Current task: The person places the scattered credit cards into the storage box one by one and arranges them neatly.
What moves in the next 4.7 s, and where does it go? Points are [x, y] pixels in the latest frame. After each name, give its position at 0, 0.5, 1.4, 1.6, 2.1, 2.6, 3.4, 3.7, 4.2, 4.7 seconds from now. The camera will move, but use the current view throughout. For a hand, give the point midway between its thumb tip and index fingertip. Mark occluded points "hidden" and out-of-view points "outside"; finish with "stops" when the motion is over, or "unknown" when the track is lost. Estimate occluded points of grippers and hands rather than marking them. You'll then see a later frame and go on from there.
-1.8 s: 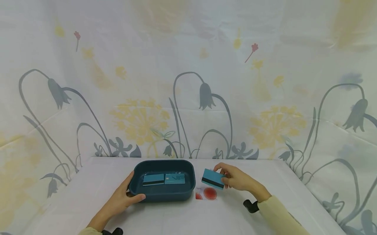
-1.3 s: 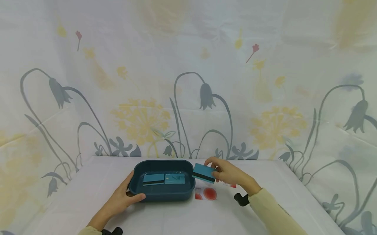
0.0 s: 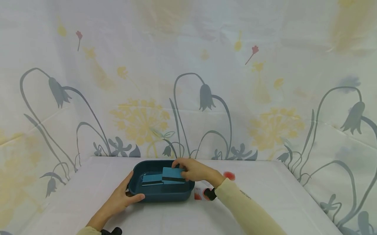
blue card with black stripe: [173, 175] [165, 180] [160, 183] [159, 184] [156, 187] [152, 188] stops
right hand: [179, 170] [170, 175] [165, 180] [165, 182] [163, 183] [160, 184] [158, 186] [158, 186] [160, 182] [170, 177]

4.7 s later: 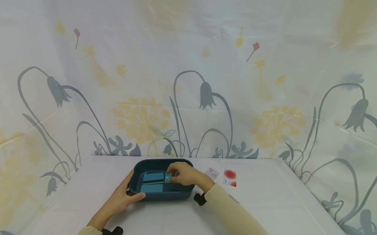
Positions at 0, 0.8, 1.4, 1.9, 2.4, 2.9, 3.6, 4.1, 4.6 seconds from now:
right hand: [171, 176] [195, 174] [215, 175] [225, 175] [230, 173] [230, 173] [231, 178] stops

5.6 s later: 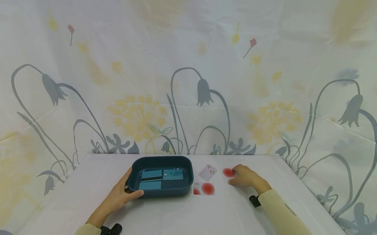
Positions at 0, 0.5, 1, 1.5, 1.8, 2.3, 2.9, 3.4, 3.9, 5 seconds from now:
white card with red circle: [229, 175] [231, 176] [232, 176] [231, 176] [231, 175] [230, 174] [225, 170] [215, 168] [207, 167] [183, 168]
right hand: [233, 177] [237, 179] [236, 178] [236, 174] [236, 173] [235, 171] [229, 167] [220, 165] [212, 163] [188, 164]

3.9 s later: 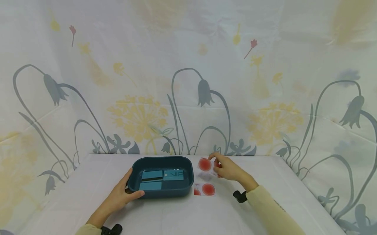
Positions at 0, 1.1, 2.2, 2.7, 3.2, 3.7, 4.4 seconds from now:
white card with red circle: [208, 167] [183, 169] [173, 176] [173, 179] [173, 181] [173, 183] [172, 184]
right hand: [213, 164] [189, 165] [177, 172] [178, 175] [177, 176] [178, 179] [177, 180]

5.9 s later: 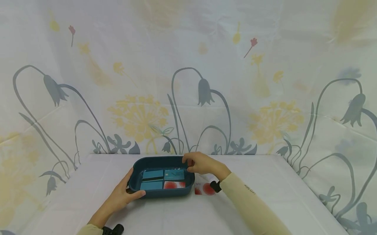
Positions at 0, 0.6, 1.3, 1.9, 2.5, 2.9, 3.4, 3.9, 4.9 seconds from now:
right hand: [187, 166] [204, 165] [209, 169] [209, 173] [213, 173] [216, 174] stops

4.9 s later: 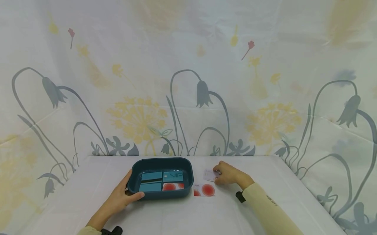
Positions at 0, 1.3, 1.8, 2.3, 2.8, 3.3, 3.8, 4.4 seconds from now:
pale lilac patterned card: [212, 176] [208, 172] [205, 168] [201, 164] [195, 161] [185, 159] [173, 160] [162, 161]
right hand: [216, 176] [212, 172] [209, 168] [206, 163] [199, 160] [189, 159] [178, 160] [166, 161]

